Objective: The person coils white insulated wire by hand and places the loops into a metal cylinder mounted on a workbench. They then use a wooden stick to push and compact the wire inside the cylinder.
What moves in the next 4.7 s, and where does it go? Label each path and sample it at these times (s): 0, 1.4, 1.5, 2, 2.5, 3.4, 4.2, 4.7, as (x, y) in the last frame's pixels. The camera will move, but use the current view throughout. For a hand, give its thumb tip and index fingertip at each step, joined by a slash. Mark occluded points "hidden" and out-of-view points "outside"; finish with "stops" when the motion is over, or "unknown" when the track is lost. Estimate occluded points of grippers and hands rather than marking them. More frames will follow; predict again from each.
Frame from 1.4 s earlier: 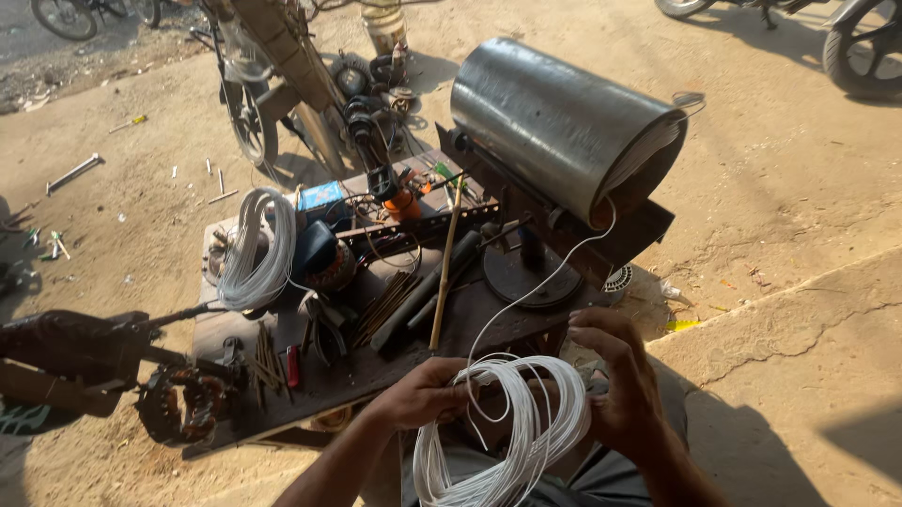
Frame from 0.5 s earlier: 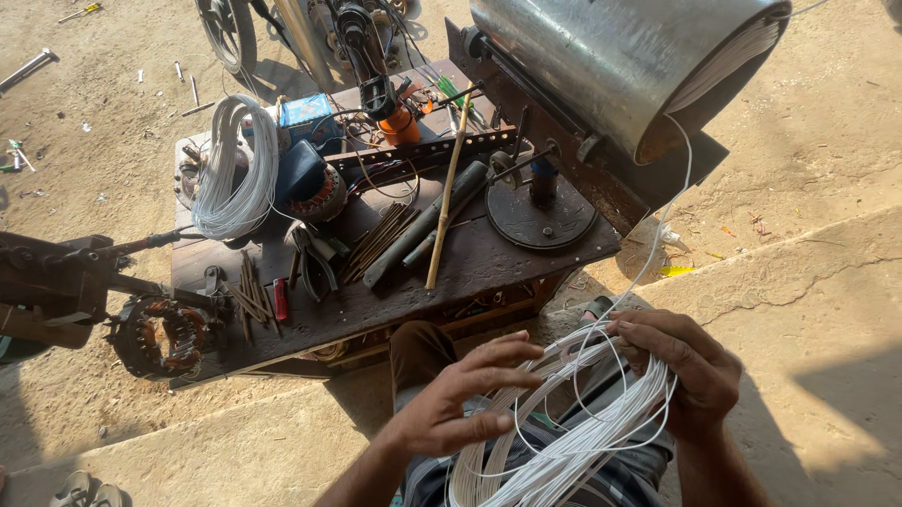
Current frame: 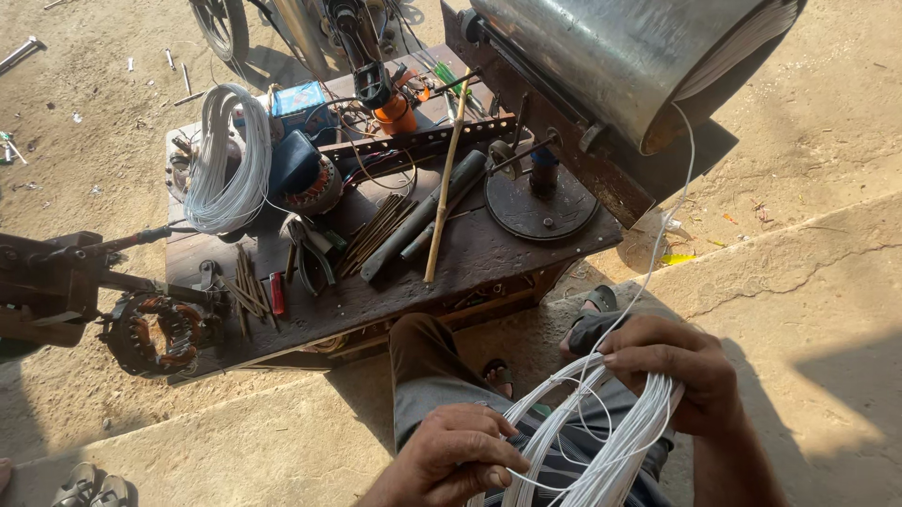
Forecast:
large bundle of white wire coils: (599, 437) (658, 405) (663, 406) (668, 415) (660, 421) (497, 319) (479, 210) (492, 141)
left hand: (505, 481)/(519, 467) (534, 450)/(550, 427) (541, 461)/(551, 440) (531, 495)/(535, 485) (530, 491)/(526, 457) (414, 388)/(378, 315) (391, 227)/(404, 208) (416, 113)/(422, 120)
right hand: (620, 387)/(611, 358) (705, 333)/(717, 325) (715, 344)/(724, 323) (715, 328)/(710, 310) (684, 324)/(681, 282) (589, 303)/(590, 256) (559, 245)/(575, 224) (522, 176)/(547, 158)

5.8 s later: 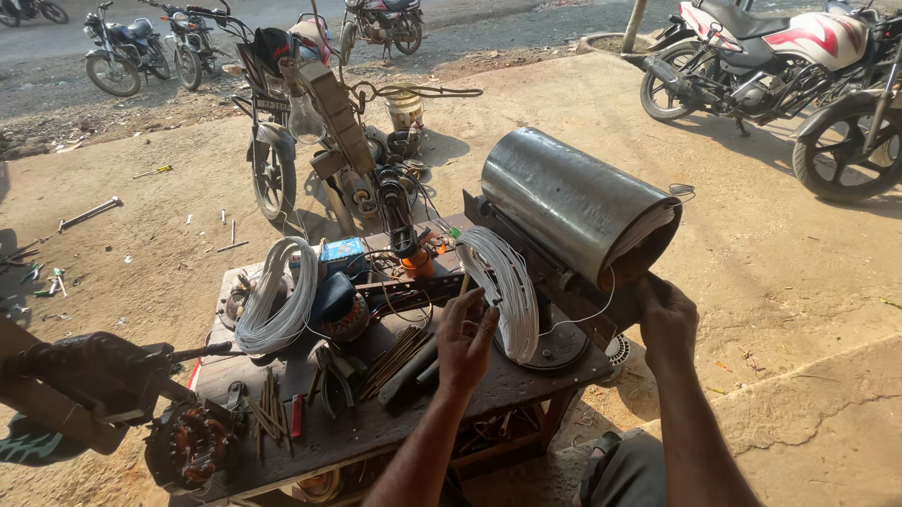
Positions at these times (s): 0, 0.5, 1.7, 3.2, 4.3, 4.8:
large bundle of white wire coils: (507, 289) (487, 280) (512, 301) (502, 287) (500, 271) (500, 271)
single white wire coil: hidden hidden hidden (452, 257) (323, 247) (255, 395)
left hand: (496, 311)/(485, 291) (509, 248)/(507, 243) (455, 341)/(459, 338) (423, 238)/(451, 253) (221, 225)/(237, 228) (172, 394)/(179, 392)
right hand: (640, 280)/(635, 275) (601, 309)/(602, 301) (648, 270)/(637, 264) (656, 273)/(648, 263) stops

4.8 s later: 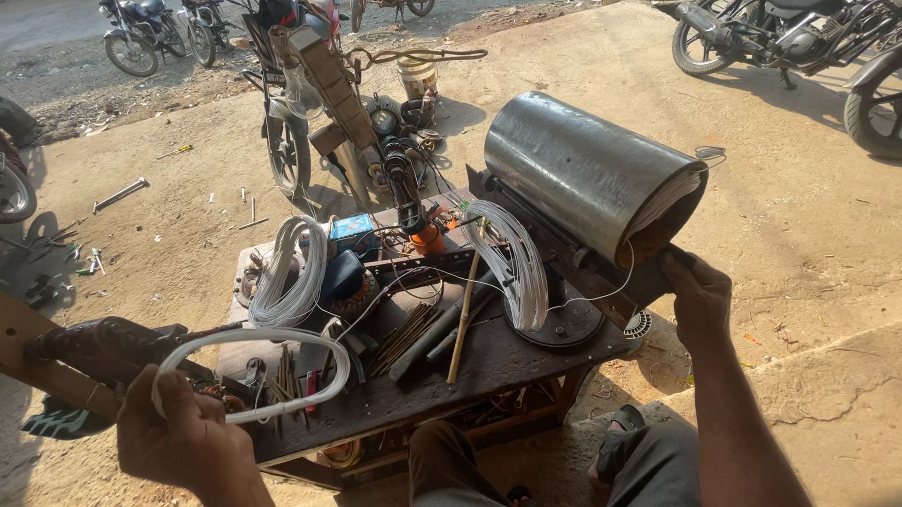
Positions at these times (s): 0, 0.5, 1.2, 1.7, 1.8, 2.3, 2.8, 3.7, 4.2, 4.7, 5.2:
single white wire coil: (254, 375) (339, 388) (488, 411) (460, 438) (453, 440) (488, 448) (486, 444) (481, 459) (490, 461) (481, 454) (490, 458)
metal cylinder on swivel stand: (595, 176) (598, 179) (571, 194) stops
right hand: (671, 261)/(664, 249) (663, 272)/(658, 260) outside/(591, 440) (533, 418)/(558, 383) (551, 406)/(558, 383) (537, 384)/(529, 357) (514, 408)/(490, 375) (489, 424)/(476, 393) (535, 392)/(524, 378) (520, 390)/(513, 379) (524, 398)/(514, 382)

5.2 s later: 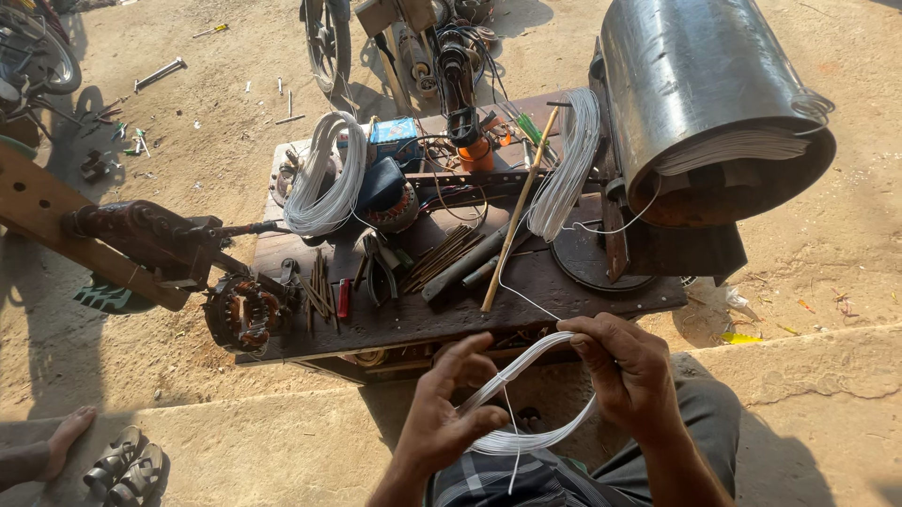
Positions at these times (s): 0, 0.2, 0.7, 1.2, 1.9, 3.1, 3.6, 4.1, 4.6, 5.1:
single white wire coil: (528, 397) (535, 398) (538, 400) (528, 404) (523, 409) (507, 400) (502, 416) (522, 403) (526, 388) (587, 384)
left hand: (500, 398)/(489, 352) (511, 384)/(509, 362) (532, 430)/(537, 438) (523, 388)/(519, 371) (511, 379)/(520, 351) (513, 420)/(530, 410) (466, 325)/(458, 358) (377, 318)/(434, 288) (405, 389)/(422, 375) (532, 323)/(537, 332)
right hand: (576, 342)/(565, 324) (570, 347)/(560, 329) (554, 350)/(545, 331) (546, 357)/(536, 333) (524, 385)/(532, 356) (524, 379)/(518, 361) (505, 390)/(502, 371) (591, 373)/(570, 354) (663, 393)/(644, 376) (668, 462)/(741, 425)

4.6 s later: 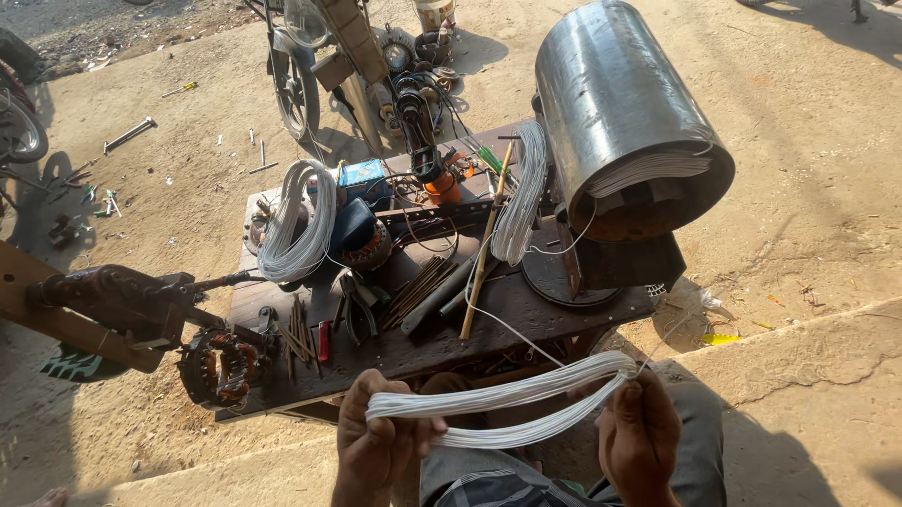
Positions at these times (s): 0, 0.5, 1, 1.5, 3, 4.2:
single white wire coil: (500, 401) (548, 388) (548, 392) (497, 388) (508, 395) (532, 418)
left hand: (381, 417)/(397, 401) (490, 336)/(499, 345) (524, 364)/(517, 292) (516, 391)/(483, 278) (518, 395)/(517, 341) (498, 436)/(527, 438)
right hand: (632, 389)/(613, 375) (636, 452)/(694, 407) (596, 364)/(598, 328) (549, 401)/(545, 322) (520, 444)/(520, 402) (573, 413)/(570, 392)

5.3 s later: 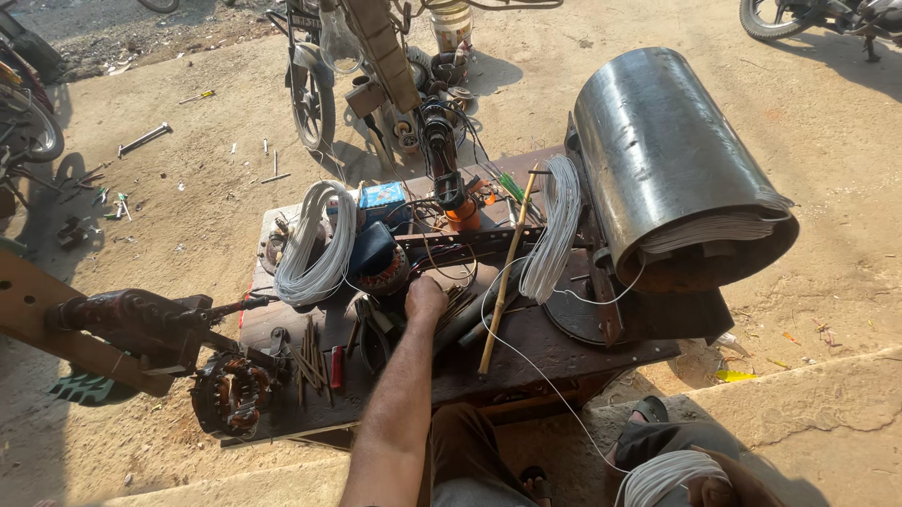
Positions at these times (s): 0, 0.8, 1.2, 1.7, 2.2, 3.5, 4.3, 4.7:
single white wire coil: (669, 479) (660, 487) (616, 484) (621, 495) outside (611, 477) (605, 463) (601, 455)
left hand: (438, 297)/(438, 290) (451, 297)/(449, 288) (551, 399)/(562, 391) (595, 431)/(611, 428) (620, 437)/(623, 398) (599, 466)/(603, 423) (616, 426)/(608, 394) (554, 384)/(536, 347)
right hand: (703, 493)/(706, 460) (700, 472)/(704, 441) (658, 462)/(654, 427) (646, 457)/(653, 422) (624, 479)/(640, 437) (639, 481)/(648, 468) (592, 465)/(582, 449) (663, 462)/(649, 425)

